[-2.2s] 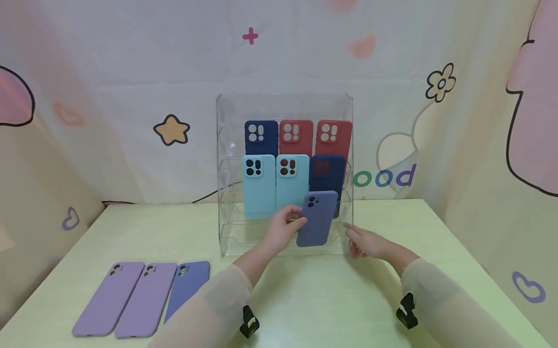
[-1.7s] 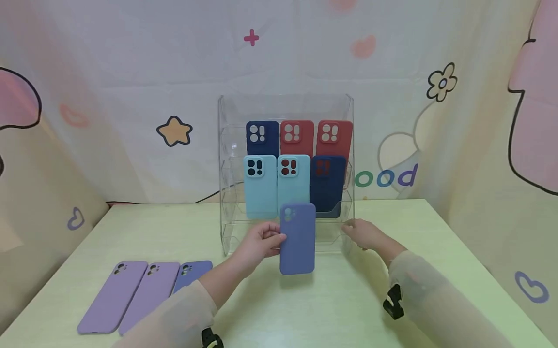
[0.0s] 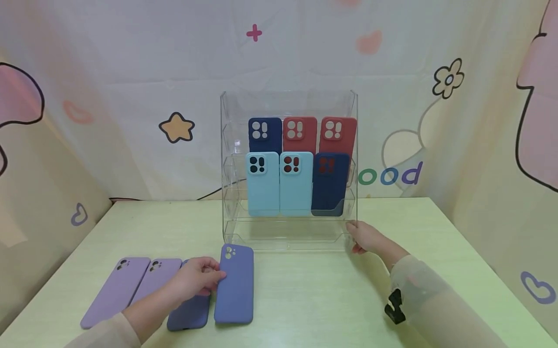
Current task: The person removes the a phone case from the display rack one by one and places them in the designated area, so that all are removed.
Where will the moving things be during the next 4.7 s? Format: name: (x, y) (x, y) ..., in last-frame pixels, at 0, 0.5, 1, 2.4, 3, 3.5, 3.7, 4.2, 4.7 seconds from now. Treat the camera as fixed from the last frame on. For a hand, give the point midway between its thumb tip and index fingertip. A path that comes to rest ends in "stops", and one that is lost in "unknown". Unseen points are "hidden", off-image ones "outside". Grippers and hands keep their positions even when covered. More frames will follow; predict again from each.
blue-violet phone case: (235, 283) (230, 290) (225, 292) stops
left hand: (231, 267) (226, 275) (222, 276) (230, 279) (236, 241) (252, 201) (252, 192) (255, 184) (257, 184)

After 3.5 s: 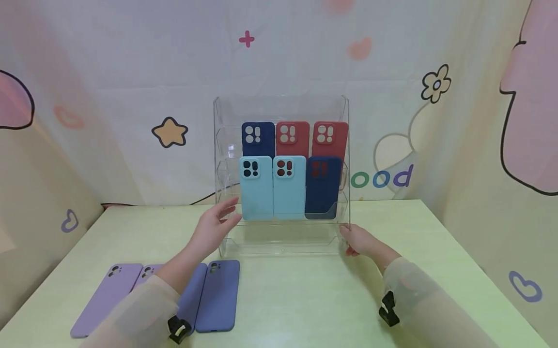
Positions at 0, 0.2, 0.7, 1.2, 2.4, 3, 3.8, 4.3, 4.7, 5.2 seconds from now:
light blue phone case: (256, 188) (256, 188) (256, 188) (259, 190) (249, 208) (252, 258) (257, 289) (257, 292) stops
left hand: (246, 204) (246, 196) (249, 188) (251, 188) (241, 212) (243, 253) (249, 279) (249, 282) (246, 282) (242, 277)

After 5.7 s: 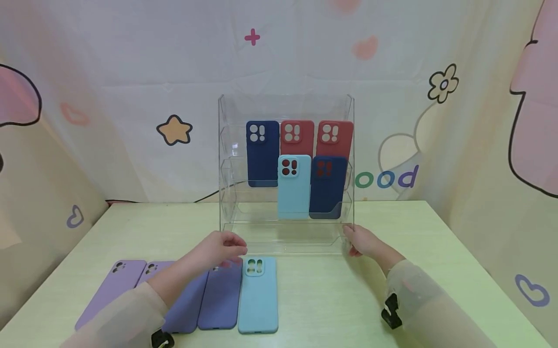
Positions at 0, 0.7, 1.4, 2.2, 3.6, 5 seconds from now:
light blue phone case: (294, 187) (294, 187) (294, 189) (281, 180) (284, 233) (299, 282)
left hand: (253, 244) (276, 192) (284, 189) (272, 185) (272, 231) (287, 272)

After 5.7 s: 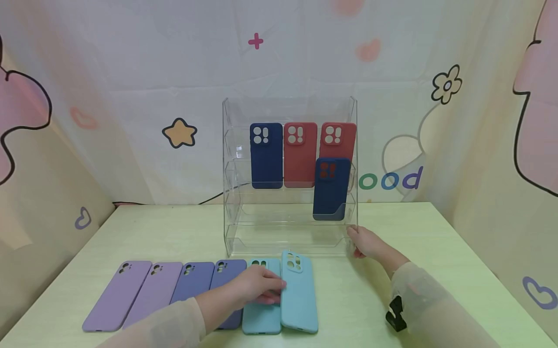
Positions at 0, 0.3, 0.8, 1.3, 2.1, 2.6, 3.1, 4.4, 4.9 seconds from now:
navy phone case: (331, 189) (331, 189) (331, 189) (331, 189) (331, 189) (324, 189) (325, 184) (336, 190) (338, 207)
left hand: (289, 278) (287, 279) (282, 276) (233, 227) (238, 222) stops
right hand: (346, 229) (346, 230) (347, 232) (345, 228) (352, 181) (337, 183) (336, 182) (347, 189) (349, 206)

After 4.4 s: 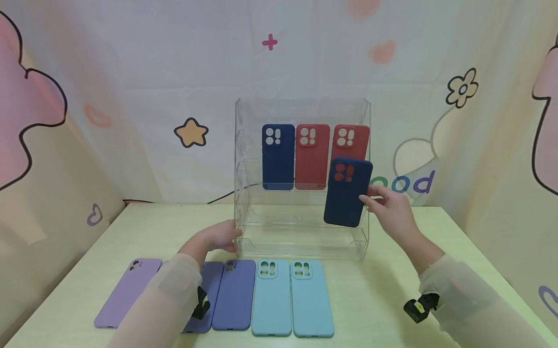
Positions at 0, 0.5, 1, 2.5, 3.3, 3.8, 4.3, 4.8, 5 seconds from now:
navy phone case: (348, 192) (349, 210) (352, 233) (352, 292) (347, 297) stops
right hand: (359, 192) (361, 209) (363, 228) (360, 279) (356, 284) (354, 277) (339, 234) (338, 196) (327, 188)

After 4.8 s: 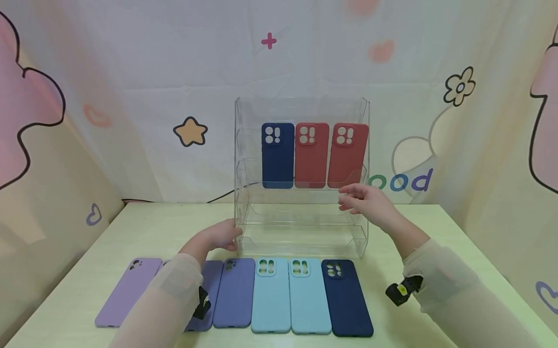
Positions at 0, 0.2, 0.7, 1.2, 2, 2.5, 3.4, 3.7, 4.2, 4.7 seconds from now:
navy phone case: (278, 156) (278, 156) (278, 156) (278, 156) (278, 156) (276, 157) (292, 149) (303, 161) (317, 182) (324, 197)
right hand: (337, 194) (327, 187) (308, 163) (298, 133) (290, 124) (290, 136) (305, 147) (314, 157) (326, 176) (332, 190)

